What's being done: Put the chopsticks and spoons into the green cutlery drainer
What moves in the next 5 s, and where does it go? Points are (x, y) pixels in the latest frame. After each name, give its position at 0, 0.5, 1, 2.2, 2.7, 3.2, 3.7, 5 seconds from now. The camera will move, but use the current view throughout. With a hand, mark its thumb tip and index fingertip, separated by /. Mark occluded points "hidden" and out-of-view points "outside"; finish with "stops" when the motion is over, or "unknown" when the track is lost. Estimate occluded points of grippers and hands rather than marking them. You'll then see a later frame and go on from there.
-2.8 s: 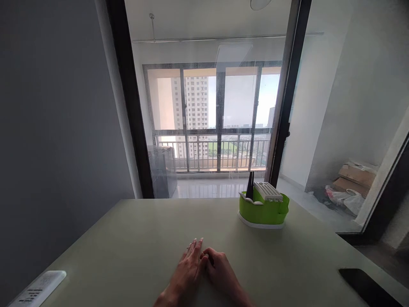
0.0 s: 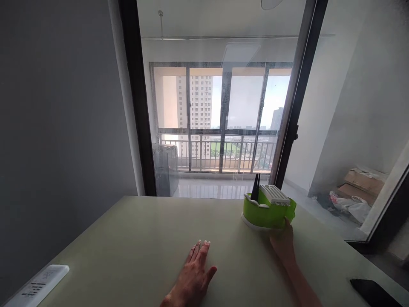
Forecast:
green cutlery drainer: hidden (260, 211) (247, 211) (226, 227) stops
bunch of black chopsticks: hidden (249, 189) (235, 190) (213, 202) (213, 205) (212, 204) (212, 204) (189, 175)
left hand: (216, 268)/(212, 243) (216, 267)/(212, 244) (216, 269)/(213, 245) (204, 264)/(199, 238) (202, 264)/(198, 237) (201, 262)/(197, 236) (186, 214)/(183, 210) (180, 160)/(179, 162)

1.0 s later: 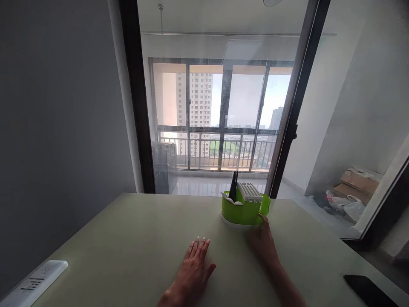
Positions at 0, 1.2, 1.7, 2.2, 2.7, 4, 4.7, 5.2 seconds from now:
green cutlery drainer: (245, 208) (225, 224) stops
bunch of black chopsticks: (233, 188) (212, 200) (212, 202) (211, 201) (211, 201) (188, 172) (132, 261) (128, 273)
left hand: (214, 264)/(212, 242) (202, 259)/(198, 234) (201, 259)/(196, 233) (199, 257)/(195, 233) (184, 211)/(182, 207) (179, 157)/(178, 160) (149, 238)/(143, 245) (147, 255)/(134, 249)
right hand: (253, 229)/(258, 215) (242, 231)/(241, 227) (245, 231)/(241, 233) (253, 222)/(258, 215) (249, 222)/(252, 215) (238, 231)/(252, 211) (232, 232)/(248, 214) (233, 232)/(248, 214)

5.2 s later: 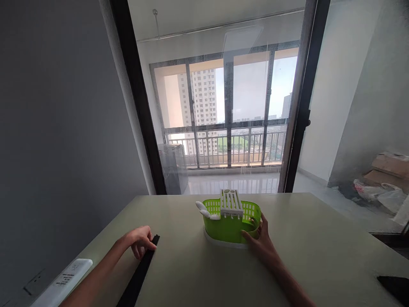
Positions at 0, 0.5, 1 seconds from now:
bunch of black chopsticks: (141, 272) (143, 263) (143, 263)
left hand: (159, 254)/(147, 248) (178, 206)/(177, 203) (219, 225)/(216, 208)

